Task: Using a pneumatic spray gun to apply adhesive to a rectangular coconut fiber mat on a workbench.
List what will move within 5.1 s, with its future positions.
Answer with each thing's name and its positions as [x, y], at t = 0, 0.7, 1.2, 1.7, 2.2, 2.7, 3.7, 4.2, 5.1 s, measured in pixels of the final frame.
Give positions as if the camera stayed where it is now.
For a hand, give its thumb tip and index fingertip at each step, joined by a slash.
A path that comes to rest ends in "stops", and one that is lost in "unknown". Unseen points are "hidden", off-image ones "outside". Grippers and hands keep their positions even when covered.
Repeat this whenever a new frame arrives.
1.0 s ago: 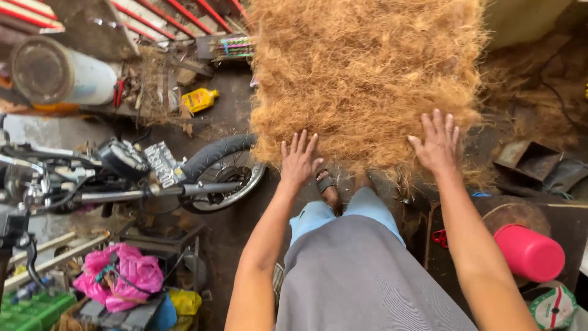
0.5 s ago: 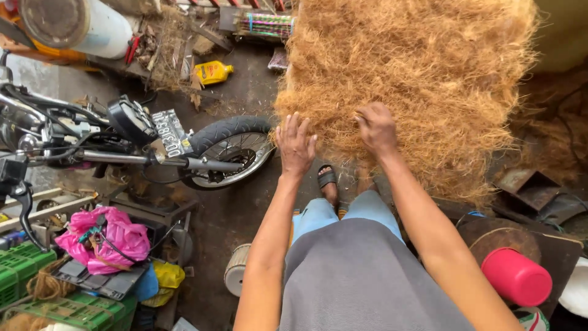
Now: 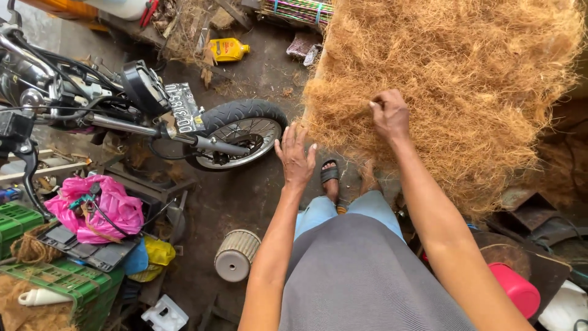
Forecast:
brown coconut fiber mat: [436, 85] [443, 82] [452, 69] [439, 50] [433, 51] [438, 54] [438, 45] [453, 44] [456, 51]
left hand: [315, 146]/[307, 130] [308, 103]/[301, 95] [334, 61]/[325, 45] [325, 52]/[320, 35] [309, 60]/[307, 50] [322, 43]/[314, 33] [387, 126]/[390, 98] [461, 177]/[471, 154] [510, 96]/[512, 75]
right hand: [373, 102]/[374, 101] outside [377, 78]/[378, 70] [336, 50]/[337, 51] [360, 46]/[357, 50] [338, 76]/[338, 71] [504, 122]/[518, 115] [563, 83]/[570, 75] [526, 53]/[520, 63]

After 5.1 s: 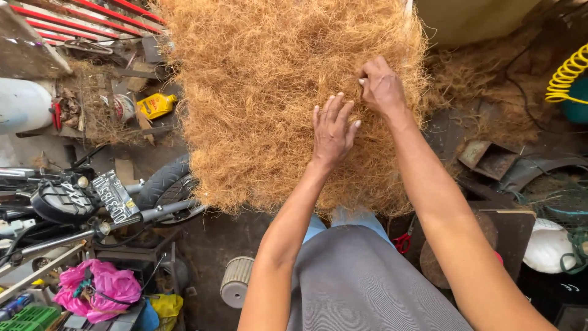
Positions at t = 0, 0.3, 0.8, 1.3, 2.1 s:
left hand: [358, 123]/[351, 103] [367, 93]/[364, 71] [373, 76]/[375, 73] [378, 77]/[377, 63] [388, 65]/[386, 78]
right hand: [362, 73]/[363, 82] [383, 72]/[385, 70] [409, 62]/[409, 59] [384, 68]/[384, 69] [432, 30]/[430, 39]

